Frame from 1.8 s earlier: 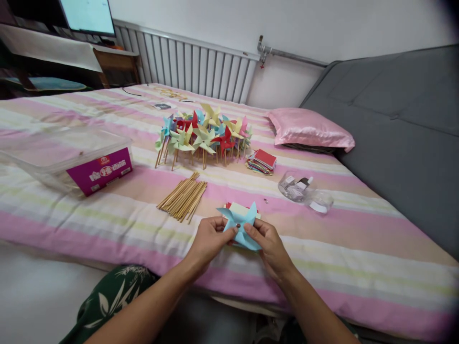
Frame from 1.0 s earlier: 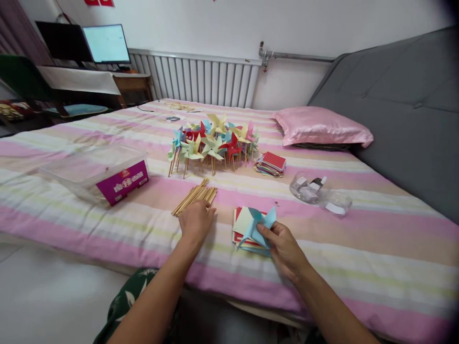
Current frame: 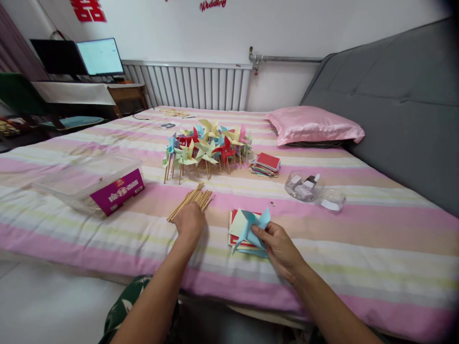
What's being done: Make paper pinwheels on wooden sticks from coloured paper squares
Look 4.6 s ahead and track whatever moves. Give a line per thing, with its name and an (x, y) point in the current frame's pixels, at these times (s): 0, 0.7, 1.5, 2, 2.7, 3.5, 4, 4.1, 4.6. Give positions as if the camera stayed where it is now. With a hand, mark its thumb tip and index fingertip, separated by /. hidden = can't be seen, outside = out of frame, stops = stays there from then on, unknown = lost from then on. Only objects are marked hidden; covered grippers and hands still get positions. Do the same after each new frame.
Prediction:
light blue paper pinwheel: (252, 226) (269, 221) (269, 237) (270, 238) (272, 237) (276, 237) (280, 237) (281, 236) (284, 235)
thin wooden stick: hidden (237, 208) (252, 227) (255, 228) (255, 228) (259, 227) (263, 227) (263, 227) (265, 230)
left hand: (201, 211)/(200, 212) (228, 217)/(226, 220) (237, 229)/(239, 233) (237, 232)/(241, 236) (237, 232)/(243, 234) (238, 233)/(251, 230) (241, 236)/(256, 234) (241, 236)/(256, 234) (242, 240)/(258, 234)
right hand: (253, 227)/(249, 223) (266, 221)/(264, 218) (272, 230)/(270, 230) (273, 230)/(271, 230) (272, 232)/(275, 230) (275, 231)/(279, 230) (279, 230)/(283, 230) stops

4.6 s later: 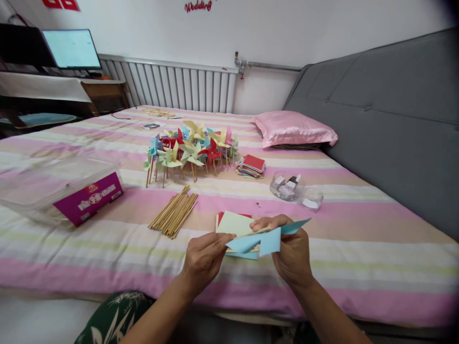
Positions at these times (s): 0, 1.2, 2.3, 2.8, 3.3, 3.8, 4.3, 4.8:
light blue paper pinwheel: (267, 238) (243, 204) (248, 208) (253, 214) (240, 202) (240, 201) (243, 204) (239, 201)
thin wooden stick: (250, 234) (236, 225) (238, 229) (241, 232) (232, 222) (232, 223) (234, 226) (231, 223)
left hand: (227, 245)/(242, 238) (239, 238)/(239, 240) (238, 237)/(237, 245) (241, 241)/(242, 249) (233, 233)/(234, 236) stops
right hand: (264, 234)/(269, 231) (255, 218)/(253, 220) (267, 209)/(262, 214) (263, 210)/(261, 213) (248, 222)/(245, 220) (253, 217)/(252, 223) (264, 211)/(264, 213) (257, 215)/(254, 222)

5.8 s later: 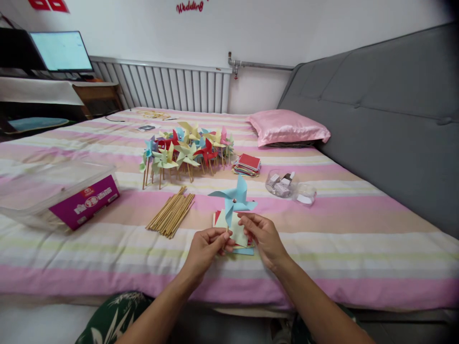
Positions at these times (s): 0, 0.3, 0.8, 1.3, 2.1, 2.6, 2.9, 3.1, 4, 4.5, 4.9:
light blue paper pinwheel: (234, 201) (239, 204) (241, 207) (238, 203) (237, 202) (242, 206) (238, 203) (237, 203) (232, 200) stops
left hand: (232, 233)/(234, 235) (235, 236)/(236, 238) (237, 238)/(238, 241) (235, 236)/(235, 238) (235, 237)/(237, 239) (239, 240)/(241, 245) (236, 237)/(237, 240) (235, 237)/(236, 239) (233, 236)/(237, 234) (236, 238)/(240, 238) (236, 239)/(240, 238)
right hand: (243, 218)/(239, 216) (245, 215)/(243, 222) (254, 209)/(250, 214) (246, 215)/(245, 222) (243, 223)/(244, 217) (247, 220)/(242, 214) (245, 222)/(246, 218) (248, 220)/(246, 219) (230, 231)/(227, 230) stops

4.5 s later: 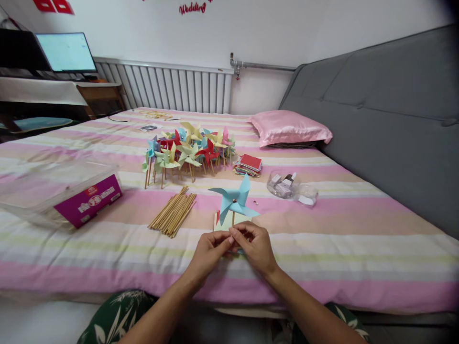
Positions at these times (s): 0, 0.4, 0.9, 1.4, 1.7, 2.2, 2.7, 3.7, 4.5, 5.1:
light blue paper pinwheel: (235, 201) (237, 200) (238, 200) (241, 205) (216, 187) (135, 167) (130, 171) (154, 169) (150, 170) (153, 165)
thin wooden stick: (233, 221) (234, 220) (235, 220) (234, 223) (210, 211) (140, 190) (135, 189) (154, 187) (152, 189) (155, 185)
left hand: (238, 238)/(241, 237) (238, 239)/(241, 238) (237, 240)/(239, 237) (231, 239)/(233, 239) (207, 223)/(208, 220) (143, 197)/(143, 194) (137, 196)/(138, 194) (153, 195)/(154, 194) (153, 196)/(152, 197) (185, 213)/(185, 213)

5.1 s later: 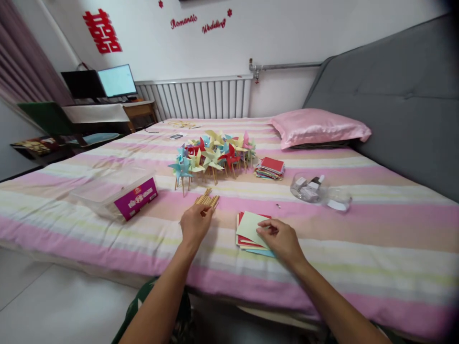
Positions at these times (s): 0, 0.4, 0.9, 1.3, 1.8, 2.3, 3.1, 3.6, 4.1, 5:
pale green paper square: (251, 227) (251, 227) (251, 227) (257, 226) (257, 224) (256, 216) (247, 215) (251, 217) (254, 223) (262, 222)
left hand: (211, 210)/(210, 210) (238, 231)/(247, 228) (244, 233)/(250, 227) (240, 231)/(251, 225) (247, 233)/(255, 230) (251, 221)/(253, 212) (244, 206)/(251, 208) (251, 216)/(253, 214) (254, 219)/(257, 218) (253, 215)/(259, 219)
right hand: (260, 229)/(259, 226) (257, 240)/(257, 221) (260, 241)/(257, 222) (268, 243)/(258, 224) (260, 243)/(259, 224) (265, 221)/(259, 221) (267, 226)/(253, 223) (270, 212)/(270, 202) (268, 214)/(265, 210) (276, 209)/(275, 208)

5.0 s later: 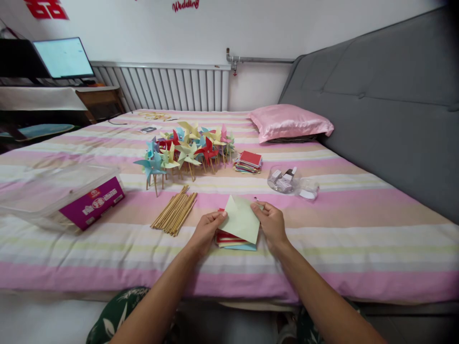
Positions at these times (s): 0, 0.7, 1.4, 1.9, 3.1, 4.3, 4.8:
pale green paper square: (240, 219) (236, 214) (236, 203) (226, 220) (226, 225) (228, 230) (228, 223)
left hand: (229, 214)/(236, 217) (230, 218)/(233, 216) (213, 204)/(219, 204) (220, 213)/(223, 202) (224, 217)/(226, 219) (232, 226)/(232, 223) (231, 222)/(227, 219)
right hand: (253, 205)/(252, 204) (254, 202)/(249, 200) (255, 205)/(254, 202) (243, 221)/(237, 223) (235, 227)/(234, 232) (233, 227)/(237, 234) (232, 223)/(240, 204)

